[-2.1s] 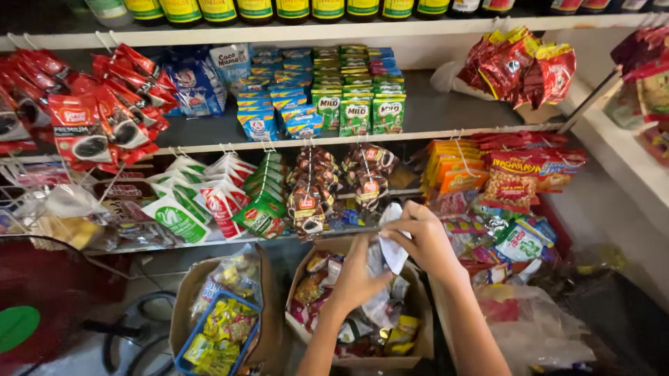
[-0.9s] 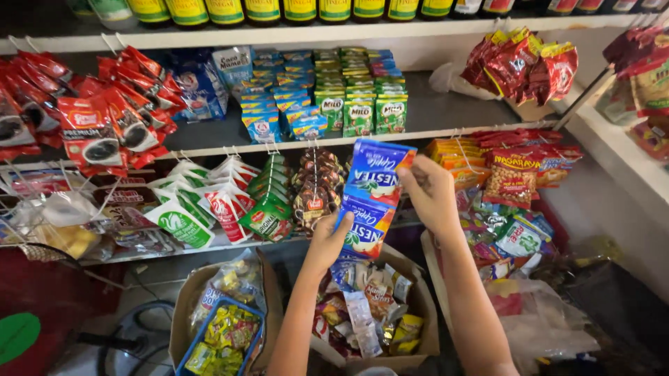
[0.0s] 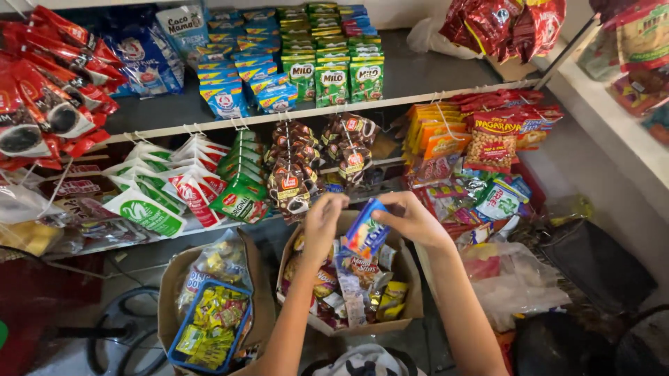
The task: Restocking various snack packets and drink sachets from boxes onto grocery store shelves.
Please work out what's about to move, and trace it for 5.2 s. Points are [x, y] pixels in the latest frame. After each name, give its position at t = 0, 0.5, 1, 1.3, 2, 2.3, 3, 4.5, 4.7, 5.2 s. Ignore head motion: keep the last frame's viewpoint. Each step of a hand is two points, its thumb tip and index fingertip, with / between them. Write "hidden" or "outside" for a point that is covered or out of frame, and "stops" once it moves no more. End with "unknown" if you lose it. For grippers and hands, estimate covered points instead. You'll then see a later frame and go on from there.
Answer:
Nestea apple sachet strip (blue and red): [365, 234] [361, 194] [368, 193] [365, 223] [353, 251] [364, 243] [376, 239] [376, 230] [373, 230] [367, 221]
left hand: [339, 201]/[345, 201] [355, 208]/[350, 201] [316, 207]/[338, 225] [334, 217]/[328, 194] [326, 219]/[319, 194] [301, 219]/[317, 233] [344, 228]/[331, 194] [336, 212]/[324, 183] [339, 206]/[327, 174] [335, 197]/[333, 183]
right hand: [374, 216]/[371, 208] [377, 183]/[399, 169] [373, 182]/[371, 177] [371, 216]/[371, 210] [358, 242]/[362, 237] [369, 229]/[370, 229] [383, 226]/[382, 219] [376, 254]/[384, 224] [369, 253]/[376, 225] [358, 244]/[389, 208]

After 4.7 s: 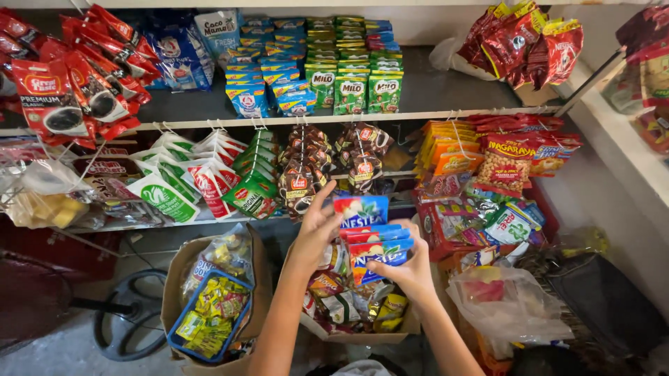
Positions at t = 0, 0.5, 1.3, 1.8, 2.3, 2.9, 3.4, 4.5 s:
Nestea apple sachet strip (blue and red): [374, 242] [369, 233] [373, 239] [370, 236] [364, 240] [359, 231] [344, 211] [447, 156]
left hand: [342, 216]/[334, 183] [339, 207]/[339, 192] [330, 213]/[334, 201] [334, 249]/[336, 180] [333, 224]/[329, 182] [311, 201]/[330, 202] [337, 245]/[322, 192] [448, 194]/[438, 139]
right hand: [367, 266]/[378, 238] [358, 255]/[392, 222] [368, 259]/[376, 222] [357, 263]/[398, 196] [350, 271]/[369, 208] [356, 255]/[364, 215] [327, 232]/[367, 186] [494, 145]/[489, 125]

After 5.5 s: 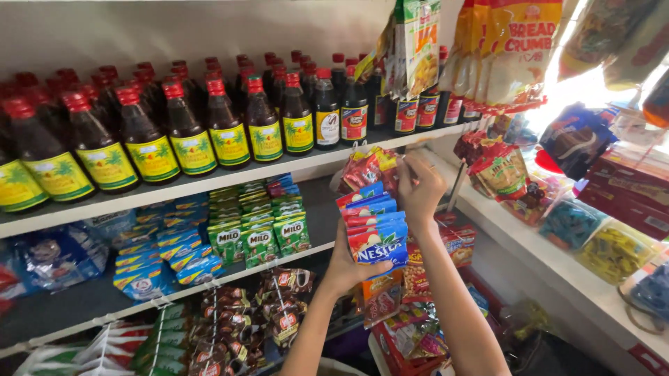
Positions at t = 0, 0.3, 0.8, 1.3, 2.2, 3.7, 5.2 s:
Nestea apple sachet strip (blue and red): [374, 230] [360, 251] [330, 338] [322, 336] [280, 328] [316, 197] hidden
bunch of red and yellow sachets: [374, 172] [376, 190] [338, 280] stops
left hand: [389, 266]/[352, 210] [374, 293]/[338, 234] [341, 375]/[311, 321] [334, 368]/[308, 321] [291, 367]/[271, 315] [319, 204]/[297, 192] [326, 203]/[314, 197]
right hand: [401, 162]/[405, 159] [405, 182]/[408, 178] [352, 275]/[355, 271] [342, 270]/[345, 266] [336, 298]/[344, 283] [321, 212]/[318, 193] [312, 201]/[312, 197]

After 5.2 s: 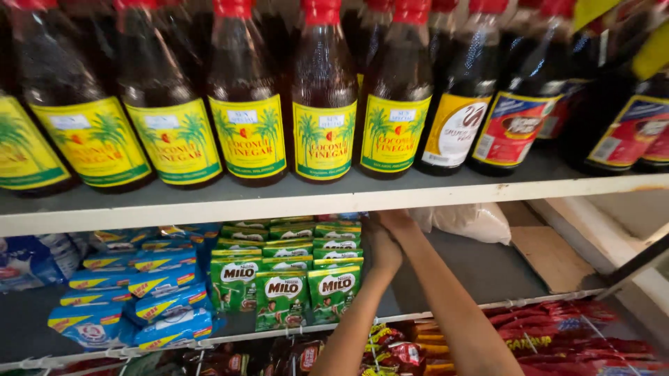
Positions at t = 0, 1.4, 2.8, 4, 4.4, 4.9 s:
left hand: [396, 225]/[378, 212] outside outside outside outside outside
right hand: [373, 208]/[374, 201] outside outside outside outside unknown

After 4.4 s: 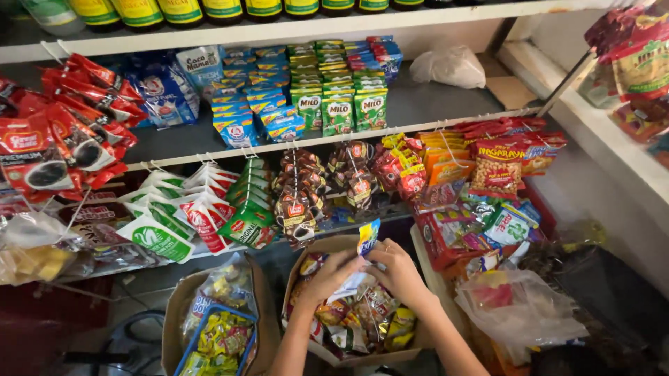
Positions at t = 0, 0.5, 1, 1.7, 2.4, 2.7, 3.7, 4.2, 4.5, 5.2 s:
Nestea lemon sachet strip (blue and yellow): [358, 261] [335, 229] [311, 232] [350, 227] [349, 252] [345, 258] [348, 240] [347, 227] [354, 221] [415, 102]
left hand: [361, 262]/[370, 256] [318, 223]/[330, 230] [291, 228]/[308, 232] [320, 246]/[348, 264] [343, 256]/[315, 212] [343, 254]/[307, 213] [351, 256]/[339, 216] [342, 228]/[341, 221] [339, 210]/[355, 218] [405, 117]/[399, 105]
right hand: [367, 270]/[369, 261] [370, 276]/[361, 266] [376, 270]/[357, 254] [371, 231]/[371, 241] [370, 262]/[374, 258] [361, 261]/[364, 250] [360, 243]/[361, 238] [359, 227]/[368, 205] [371, 220]/[376, 217] [424, 110]/[425, 111]

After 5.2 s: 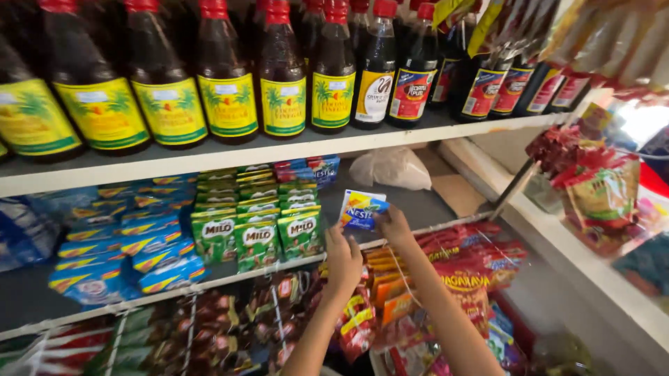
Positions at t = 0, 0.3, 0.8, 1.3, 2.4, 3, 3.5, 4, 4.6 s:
Nestea lemon sachet strip (blue and yellow): [362, 211] [343, 190] [334, 177] [332, 178] [338, 186] [332, 176] [330, 177] [329, 179] [332, 182]
left hand: [351, 237]/[342, 223] [350, 223]/[336, 195] [355, 226]/[337, 200] [348, 224]/[334, 193] [356, 226]/[341, 197] [349, 221]/[334, 193] [353, 222]/[332, 191] [352, 220]/[333, 191] [351, 234]/[337, 211]
right hand: [374, 214]/[375, 214] [356, 196]/[355, 190] [343, 182]/[349, 173] [357, 202]/[355, 182] [341, 192]/[344, 175] [342, 182]/[342, 170] [338, 177]/[346, 171] [342, 176]/[344, 170] [361, 206]/[368, 187]

